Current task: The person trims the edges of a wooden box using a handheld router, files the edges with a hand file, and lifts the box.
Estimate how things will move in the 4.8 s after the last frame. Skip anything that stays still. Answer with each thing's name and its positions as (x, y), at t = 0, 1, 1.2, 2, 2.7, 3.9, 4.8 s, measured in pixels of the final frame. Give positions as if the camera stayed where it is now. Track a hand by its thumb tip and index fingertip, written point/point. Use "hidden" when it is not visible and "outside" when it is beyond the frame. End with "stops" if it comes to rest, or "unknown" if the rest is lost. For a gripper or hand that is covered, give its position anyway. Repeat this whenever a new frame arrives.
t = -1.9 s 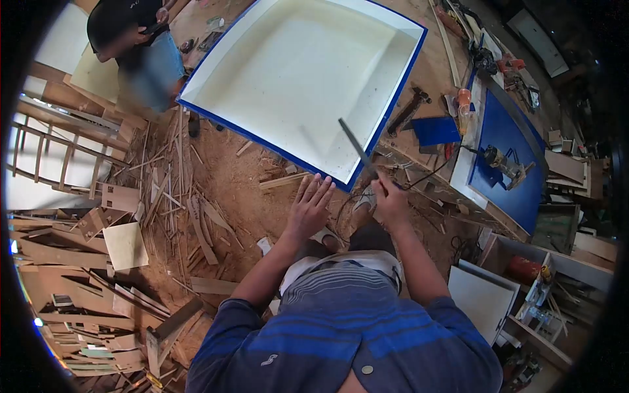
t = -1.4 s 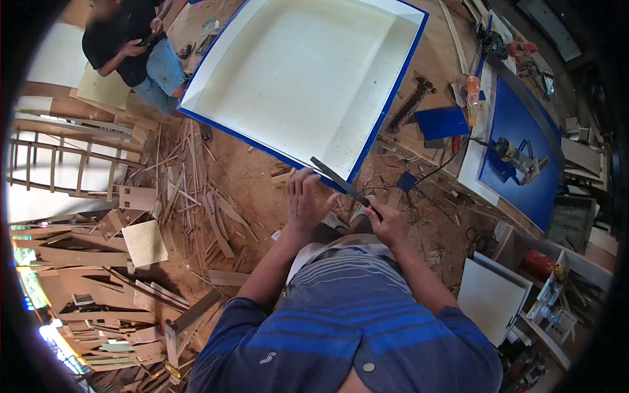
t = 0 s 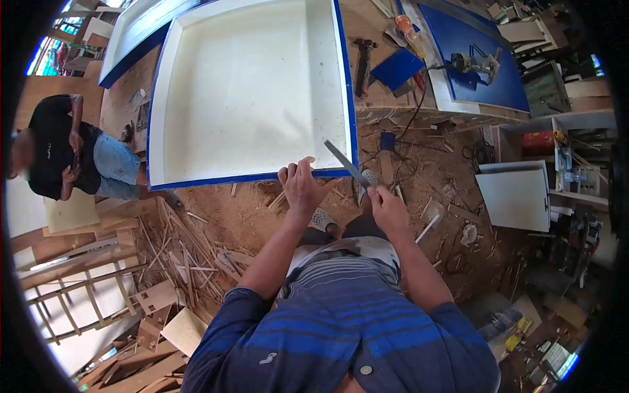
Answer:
flat metal hand file: (349, 165) (369, 144) (394, 154) (357, 181) (358, 186) (243, 131) (210, 144)
left hand: (339, 181)/(312, 161) (336, 183)/(329, 169) (356, 179)/(359, 170) (354, 178)/(343, 168) (359, 176)/(353, 156) (148, 188)/(143, 187) (138, 189)/(143, 188)
right hand: (370, 189)/(376, 199) (381, 172)/(382, 183) (395, 179)/(391, 191) (360, 188)/(362, 170) (357, 196)/(359, 179) (257, 161)/(250, 132) (218, 173)/(218, 145)

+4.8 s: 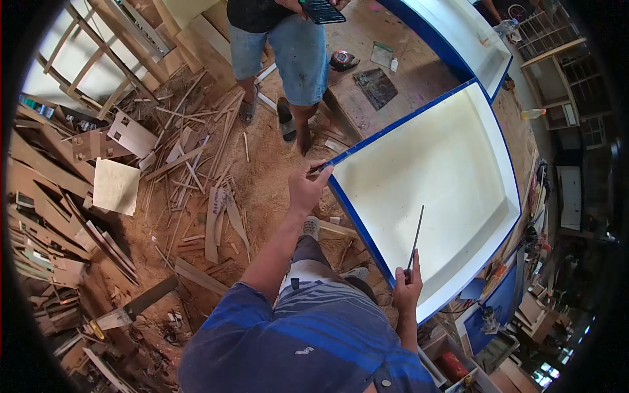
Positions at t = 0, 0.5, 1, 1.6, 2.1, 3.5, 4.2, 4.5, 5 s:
flat metal hand file: (415, 245) (407, 235) (385, 222) (402, 241) (401, 242) (480, 281) stops
left hand: (329, 164)/(327, 165) (332, 163)/(331, 160) (336, 169)/(334, 165) (331, 167)/(326, 163) (333, 163)/(328, 159) (397, 276)/(390, 270) (358, 221)/(356, 210) (332, 189)/(325, 185) (411, 132)/(398, 117)
right hand: (398, 270)/(416, 252) (398, 263)/(409, 247) (386, 249)/(394, 232) (400, 267)/(410, 252) (398, 267)/(408, 252) (468, 300)/(480, 292) (468, 267)/(472, 269) (466, 269)/(472, 271) (473, 261)/(474, 266)

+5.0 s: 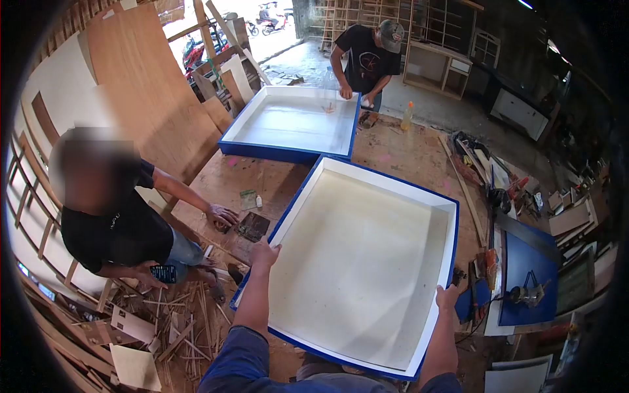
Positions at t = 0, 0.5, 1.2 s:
white wooden box with blue edges: (359, 263) (365, 278) (398, 172)
left hand: (279, 246)/(266, 242) (272, 271)/(262, 269) (227, 237)/(218, 234)
right hand: (438, 286)/(446, 287) (441, 306)/(449, 304) (530, 279)/(530, 278)

